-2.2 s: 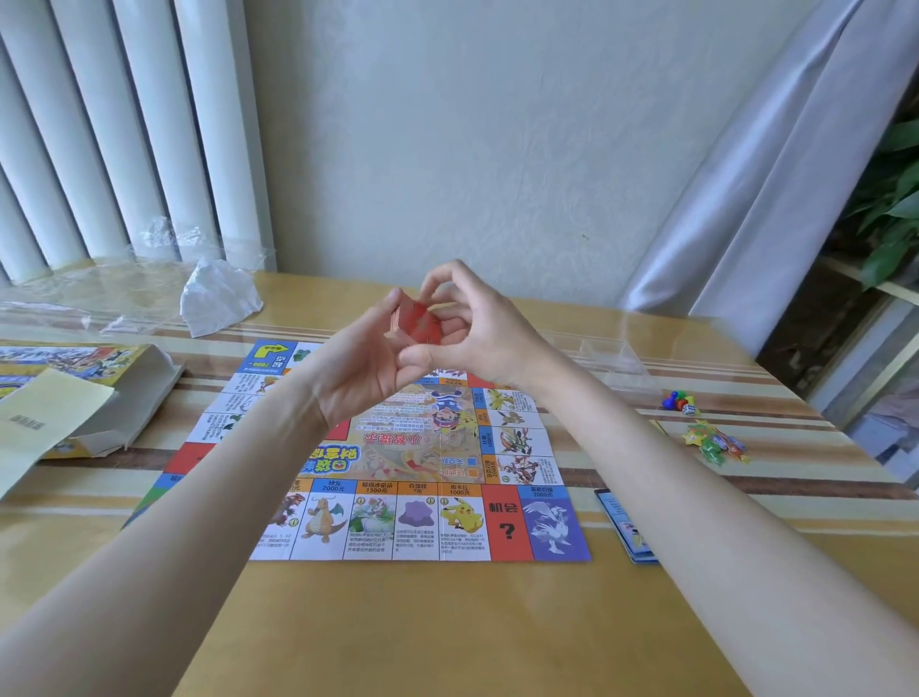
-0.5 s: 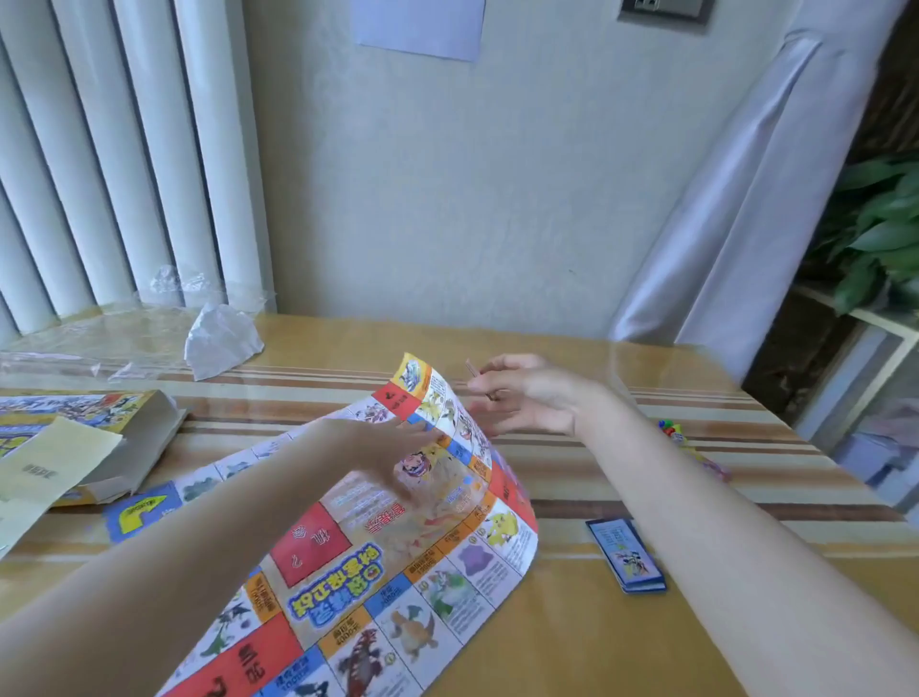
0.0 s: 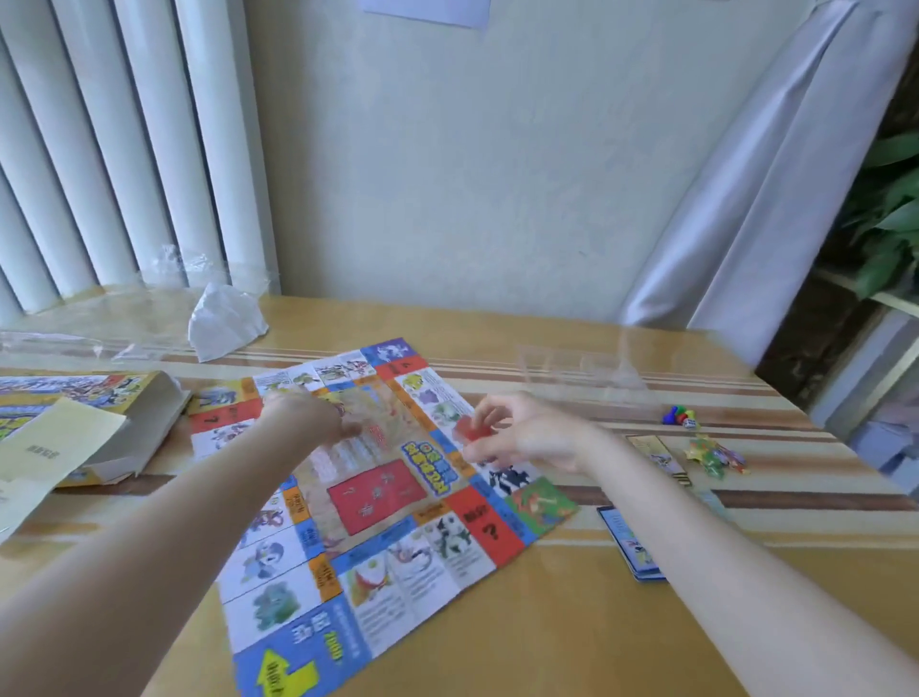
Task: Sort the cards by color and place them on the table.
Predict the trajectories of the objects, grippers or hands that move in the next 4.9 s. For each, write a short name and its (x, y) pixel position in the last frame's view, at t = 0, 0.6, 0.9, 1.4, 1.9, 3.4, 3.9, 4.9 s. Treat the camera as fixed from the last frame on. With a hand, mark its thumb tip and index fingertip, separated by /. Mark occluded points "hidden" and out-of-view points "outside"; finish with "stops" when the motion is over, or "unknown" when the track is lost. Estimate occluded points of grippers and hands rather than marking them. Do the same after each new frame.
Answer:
stack of red cards: (471, 430) (481, 410) (472, 442) (456, 451) stops
colorful paper game board: (359, 467) (392, 473) (387, 451) stops
stack of blue cards: (629, 545) (629, 545) (629, 545) hidden hidden (641, 540) (647, 538) (493, 366)
clear plastic tray: (582, 375) (582, 375) (582, 375) (582, 375) (582, 375) (582, 375) (582, 375) (603, 364)
left hand: (361, 424)/(319, 416) (393, 483)/(350, 460) (430, 514)/(429, 428) (430, 511)/(430, 426) (451, 485)/(457, 409) (604, 505)/(599, 495) (614, 520)/(610, 478) (489, 347)/(512, 345)
right hand: (465, 459)/(473, 432) (471, 437)/(482, 410) (466, 467)/(470, 441) (451, 472)/(453, 448) (451, 478)/(451, 435) (650, 568)/(606, 494) (650, 562)/(605, 482) (597, 368)/(570, 346)

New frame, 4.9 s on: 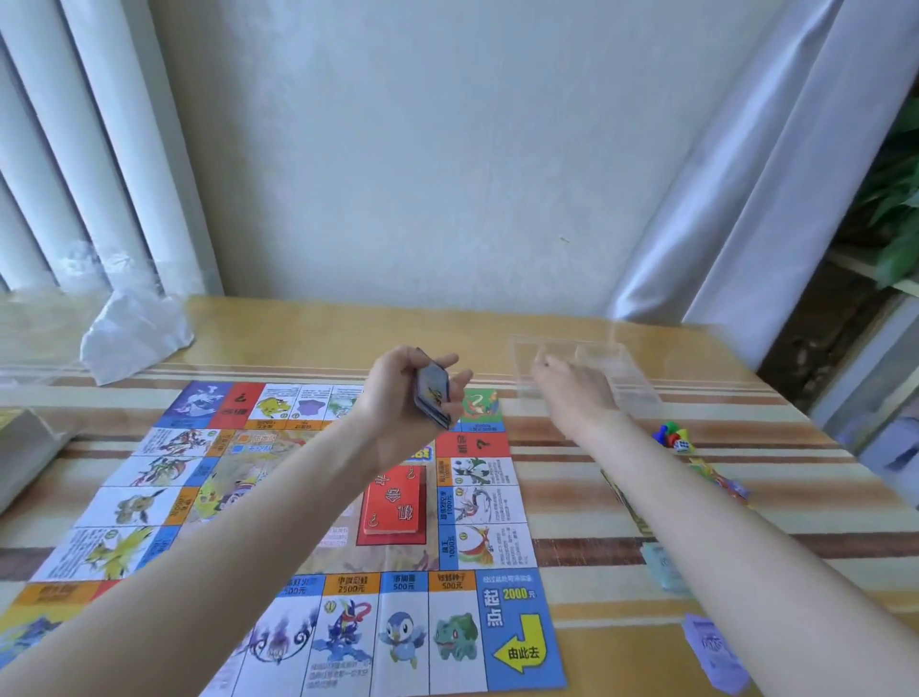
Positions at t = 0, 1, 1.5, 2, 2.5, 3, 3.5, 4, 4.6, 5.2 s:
stack of blue cards: (432, 394) (255, 355) (247, 388) (170, 323) (49, 373) (32, 472) outside outside outside outside
clear plastic tray: (583, 372) (593, 356) stops
blue card with brown and yellow creature: hidden (361, 320) (297, 362) (220, 309) (225, 374) (128, 439) (79, 455) (75, 471) hidden hidden
blue card with chandelier creature: hidden (281, 349) (282, 377) (211, 314) (104, 362) (75, 463) (7, 458) (24, 454) (77, 431) (157, 429)
left hand: (432, 367)/(463, 363) (274, 351)/(287, 323) (281, 380)/(284, 362) (221, 315)/(212, 300) (102, 364)/(95, 342) (69, 462)/(60, 448) (9, 451)/outside (28, 450)/(15, 441) (55, 432)/(67, 415) (35, 446)/(60, 422)
right hand: (572, 382)/(541, 355) (374, 326)/(376, 325) (334, 369)/(325, 368) (269, 321)/(258, 255) (268, 371)/(247, 321) (171, 419)/(165, 408) (124, 437)/(124, 431) (107, 448)/(102, 446) (71, 423)/(82, 413) (162, 423)/(160, 391)

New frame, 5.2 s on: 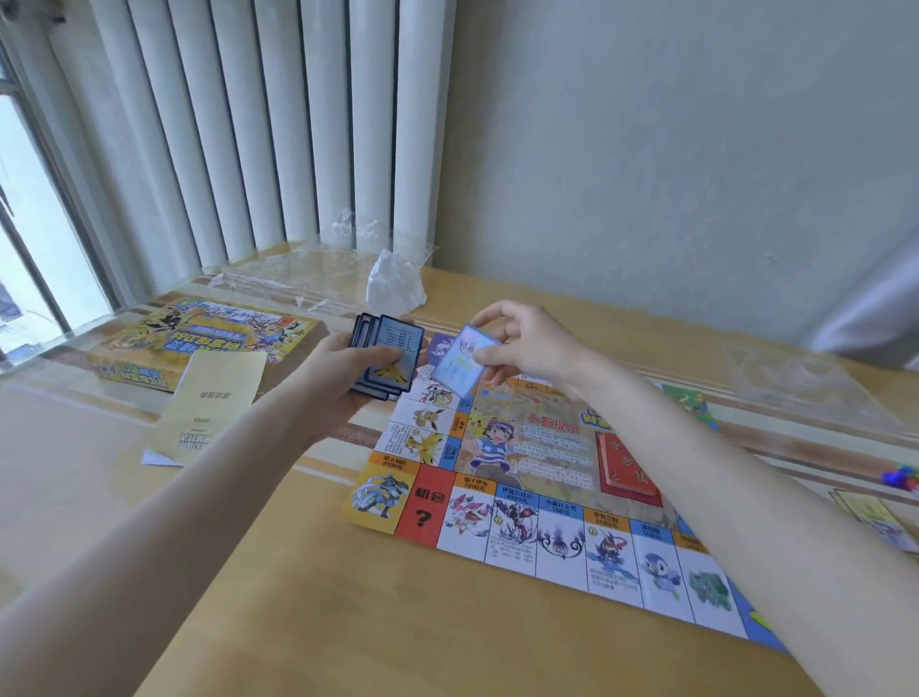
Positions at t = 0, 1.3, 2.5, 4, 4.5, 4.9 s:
stack of blue cards: (383, 356) (492, 479) (463, 480) (343, 423) (409, 459) (530, 495)
blue card with chandelier creature: (465, 361) (577, 633) (567, 646) stops
blue card with yellow creature: (393, 354) (499, 469) (492, 462) hidden (343, 421) (343, 421)
blue card with penguin: hidden hidden hidden (355, 419) (444, 456) (657, 611)
left hand: (401, 354)/(406, 341) (511, 483)/(513, 463) (486, 455)/(496, 456) (364, 401)/(375, 401) (435, 429)/(451, 436) (545, 469)/(565, 482)
right hand: (476, 356)/(472, 332) (587, 596)/(595, 591) (501, 489)/(515, 473) (386, 338)/(377, 381) (458, 440)/(457, 426) (665, 571)/(666, 568)

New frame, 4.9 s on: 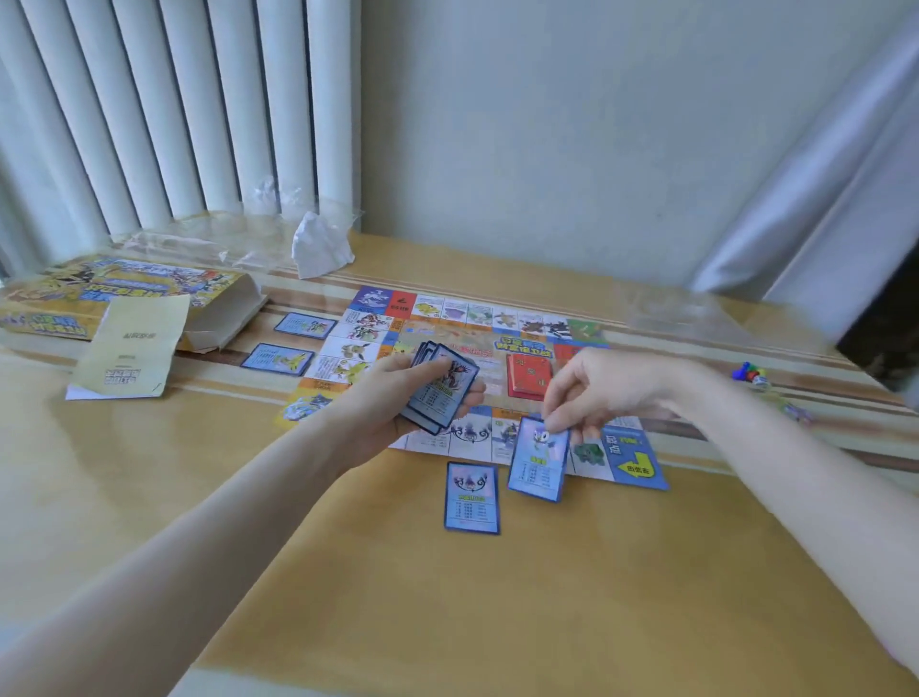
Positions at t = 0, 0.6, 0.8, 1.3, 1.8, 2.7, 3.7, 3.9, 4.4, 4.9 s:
stack of blue cards: (438, 387) (496, 414) (500, 416) (483, 418) (425, 390) (401, 368) (364, 357) (367, 366) (383, 393) (408, 400)
blue card with penguin: (538, 458) (567, 518) stops
blue card with dark red creature: (445, 385) (506, 413) (510, 414) (494, 414) (449, 383) (430, 364) (446, 389) (413, 468) (414, 493) (414, 493)
blue card with white creature: hidden hidden hidden hidden hidden hidden (368, 358) (372, 369) (391, 396) (420, 405)
left hand: (449, 362)/(468, 375) (512, 390)/(528, 400) (516, 388)/(535, 404) (497, 396)/(517, 404) (454, 364)/(460, 371) (420, 360)/(426, 353) (385, 347)/(397, 335) (389, 357)/(400, 346) (409, 377)/(428, 375) (423, 394)/(440, 383)
right hand: (548, 433)/(547, 429) (564, 487)/(574, 486) (561, 491)/(576, 484) (513, 395)/(528, 402) (458, 366)/(455, 348) (447, 363)/(442, 344) (465, 373)/(463, 364) (419, 436)/(425, 434) (427, 405)/(441, 411) (448, 363)/(453, 374)

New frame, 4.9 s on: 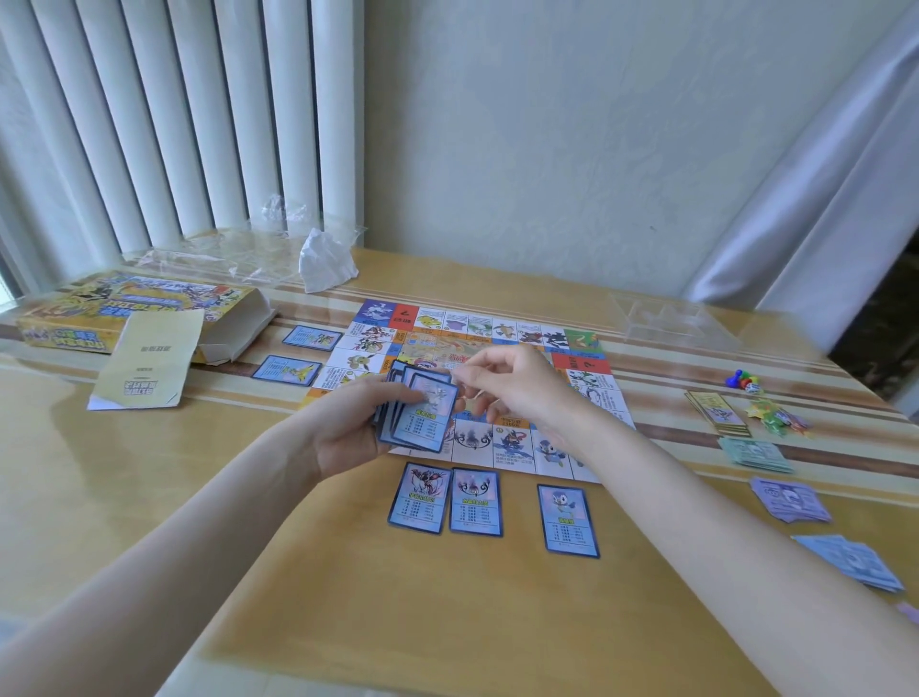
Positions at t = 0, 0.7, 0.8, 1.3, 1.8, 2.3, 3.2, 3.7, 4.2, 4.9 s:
stack of blue cards: (414, 408) (437, 390) (448, 390) (517, 353) (509, 337) (501, 354) (316, 290) (301, 325) (312, 348) (320, 369)
blue card with white creature: (425, 412) (526, 391) (534, 390) (560, 340) (558, 324) (544, 330) (448, 261) (387, 340) (379, 406) (371, 409)
blue card with orange creature: hidden (443, 387) (454, 389) (527, 352) (516, 336) (510, 354) (322, 288) (307, 323) (318, 347) (328, 368)
left hand: (428, 402)/(443, 391) (457, 379)/(463, 372) (468, 379)/(468, 375) (543, 343)/(543, 342) (528, 328)/(526, 327) (520, 343)/(522, 343) (328, 279)/(332, 273) (312, 314)/(316, 308) (327, 338)/(331, 335) (342, 357)/(345, 353)
right hand: (451, 372)/(456, 383) (545, 369)/(542, 362) (551, 367)/(548, 361) (586, 327)/(584, 311) (579, 315)/(577, 304) (560, 314)/(558, 308) (467, 274)/(466, 247) (404, 335)/(387, 315) (393, 386)/(391, 377) (388, 380)/(382, 374)

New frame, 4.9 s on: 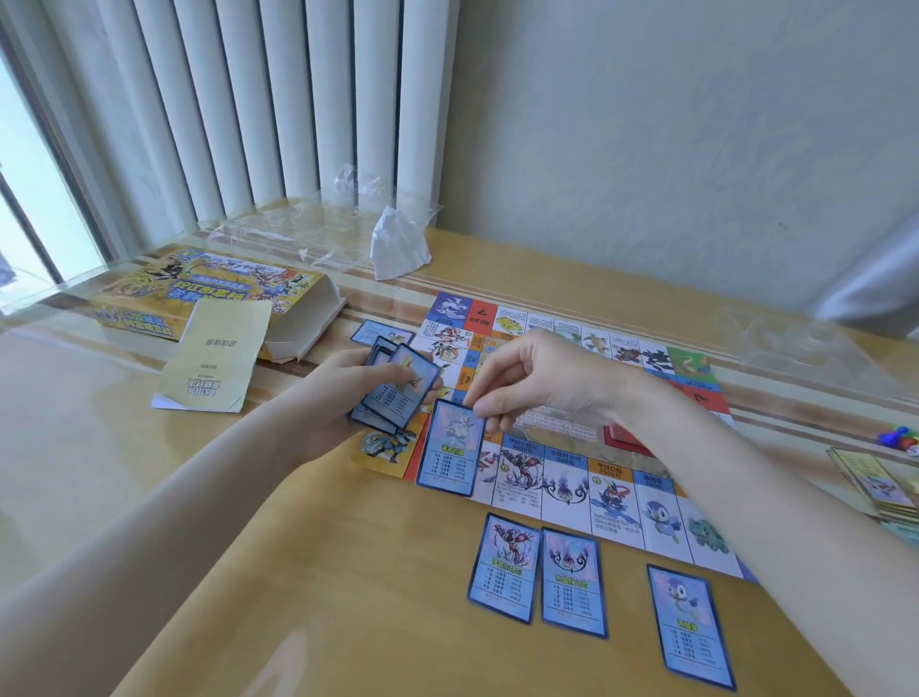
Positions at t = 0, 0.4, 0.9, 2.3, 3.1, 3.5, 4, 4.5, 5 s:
stack of blue cards: (393, 387) (410, 397) (412, 389) (382, 355) (437, 367) (525, 356) (686, 385) (687, 411) (679, 410)
blue card with white creature: (452, 448) (464, 424) (474, 416) (446, 373) (474, 365) (586, 374) (738, 386) (736, 413) (730, 414)
blue card with orange creature: (402, 385) (423, 398) (426, 385) (392, 350) (446, 363) (551, 346) (831, 435) (810, 497) (804, 503)
left hand: (420, 376)/(422, 368) (440, 394)/(465, 387) (446, 401)/(477, 387) (417, 349)/(423, 336) (467, 362)/(464, 351) (557, 325)/(563, 305) (725, 355)/(741, 334) (720, 375)/(742, 370) (684, 391)/(722, 377)
right hand: (475, 414)/(468, 408) (473, 389)/(473, 375) (488, 368)/(482, 354) (465, 359)/(471, 350) (483, 340)/(478, 341) (565, 343)/(583, 327) (822, 406)/(804, 399) (784, 469)/(767, 454) (771, 480)/(753, 461)

